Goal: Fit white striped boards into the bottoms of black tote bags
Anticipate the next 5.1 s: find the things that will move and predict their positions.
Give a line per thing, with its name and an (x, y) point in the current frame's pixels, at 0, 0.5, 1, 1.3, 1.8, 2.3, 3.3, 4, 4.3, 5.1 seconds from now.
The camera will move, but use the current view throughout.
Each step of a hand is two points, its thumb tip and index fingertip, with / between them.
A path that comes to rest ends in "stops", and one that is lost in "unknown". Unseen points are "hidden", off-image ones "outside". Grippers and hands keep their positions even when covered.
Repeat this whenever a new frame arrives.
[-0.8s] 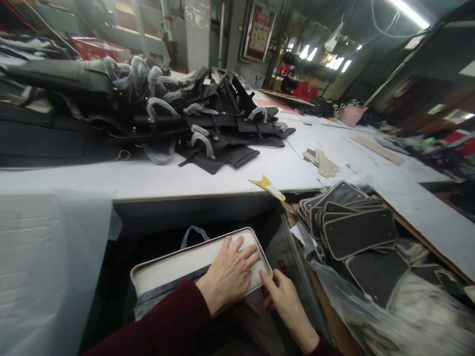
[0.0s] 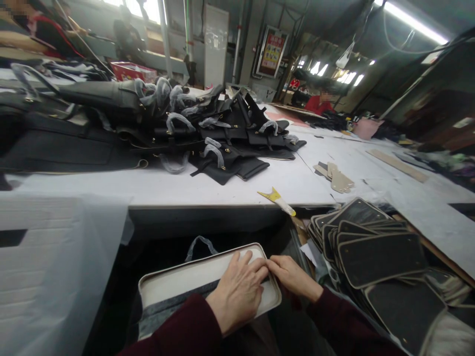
black tote bag: (202, 253) (200, 254) (202, 254) (202, 253) (202, 256) (203, 253) (207, 253) (205, 254) (206, 253) (195, 238)
left hand: (265, 287)/(266, 279) (266, 289)/(268, 275) (265, 286)/(268, 275) (263, 287)/(266, 277) (263, 287)/(267, 263) (267, 277)/(265, 264) (265, 291)/(269, 280) (253, 270)/(261, 266) (252, 270)/(263, 265) (257, 246)/(263, 250)
right hand: (266, 260)/(274, 275) (259, 246)/(267, 257) (261, 246)/(266, 257) (260, 246)/(268, 258) (263, 268)/(272, 273) (269, 260)/(275, 273) (275, 284)/(283, 304) (268, 277)/(268, 267) (273, 277)/(265, 269) (269, 278)/(263, 269)

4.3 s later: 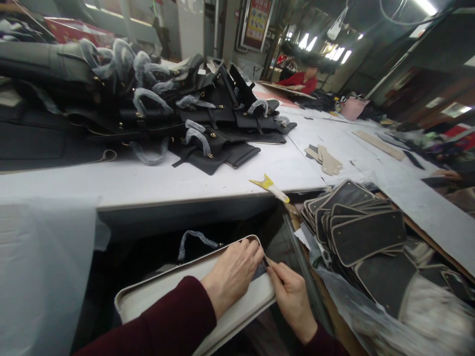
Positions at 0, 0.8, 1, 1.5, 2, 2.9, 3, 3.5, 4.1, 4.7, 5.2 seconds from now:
white board with dark stripe: (194, 297) (204, 301) (204, 303) (205, 305) (198, 308) (203, 306) (204, 306) (211, 296) (208, 301) stops
black tote bag: (196, 253) (183, 238) (182, 239) (182, 240) (180, 241) (187, 243) (187, 243) (188, 245) (189, 258) stops
left hand: (249, 266)/(259, 259) (252, 240)/(259, 243) (252, 240)/(258, 245) (254, 243)/(254, 247) (254, 247)/(253, 252) (253, 263)/(253, 265) (253, 263)/(253, 265) (236, 249)/(247, 249) (100, 333)/(119, 304) (117, 327)/(124, 301) (121, 328)/(115, 294)
right hand: (271, 270)/(261, 262) (267, 272)/(259, 262) (265, 271)/(260, 262) (265, 274)/(260, 265) (267, 275)/(256, 264) (266, 277)/(258, 272) (264, 269)/(264, 278) (256, 262)/(259, 253) (256, 259)/(253, 248) (253, 260)/(248, 252) (258, 257)/(254, 237)

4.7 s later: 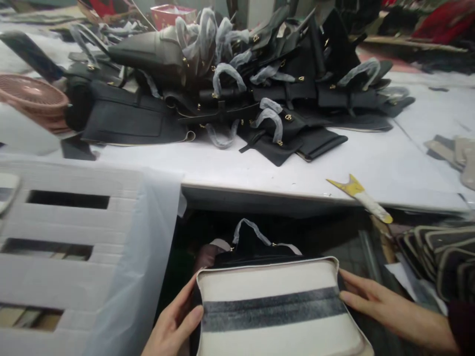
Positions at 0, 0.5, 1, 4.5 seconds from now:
white board with dark stripe: (275, 311) (278, 315) (276, 313) (271, 300)
black tote bag: (256, 254) (260, 258) (265, 259) (264, 262)
left hand: (200, 302)/(200, 273) (203, 305)/(199, 271) (283, 310)/(287, 293) (319, 294)/(306, 280)
right hand: (337, 292)/(321, 272) (346, 292)/(333, 257) (308, 306)/(297, 292) unknown

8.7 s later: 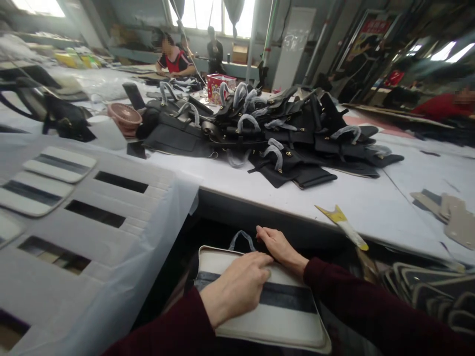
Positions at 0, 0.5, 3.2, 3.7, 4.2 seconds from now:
white board with dark stripe: (258, 297) (249, 294) (219, 291) (245, 292) (249, 288)
black tote bag: (245, 249) (241, 252) (186, 276) (226, 249) (245, 252)
left hand: (265, 279)/(272, 283) (223, 253)/(231, 252) unknown
right hand: (257, 225)/(257, 241) (251, 232)/(256, 245) (199, 246)/(193, 246) (229, 253)/(223, 244) (283, 259)/(271, 251)

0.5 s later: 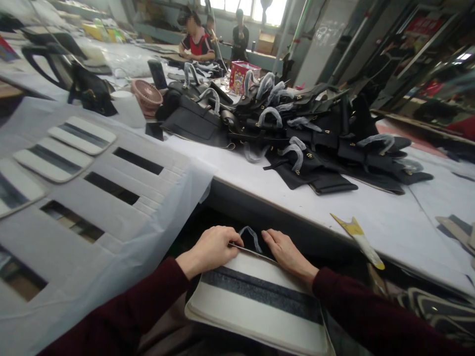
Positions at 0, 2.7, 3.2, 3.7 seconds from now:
white board with dark stripe: (257, 295) (228, 286) (254, 292) (258, 289)
black tote bag: (252, 250) (196, 265) (238, 245) (256, 251)
right hand: (264, 232)/(267, 246) (212, 238)/(204, 236) (241, 250)/(233, 239) (296, 265)/(282, 255)

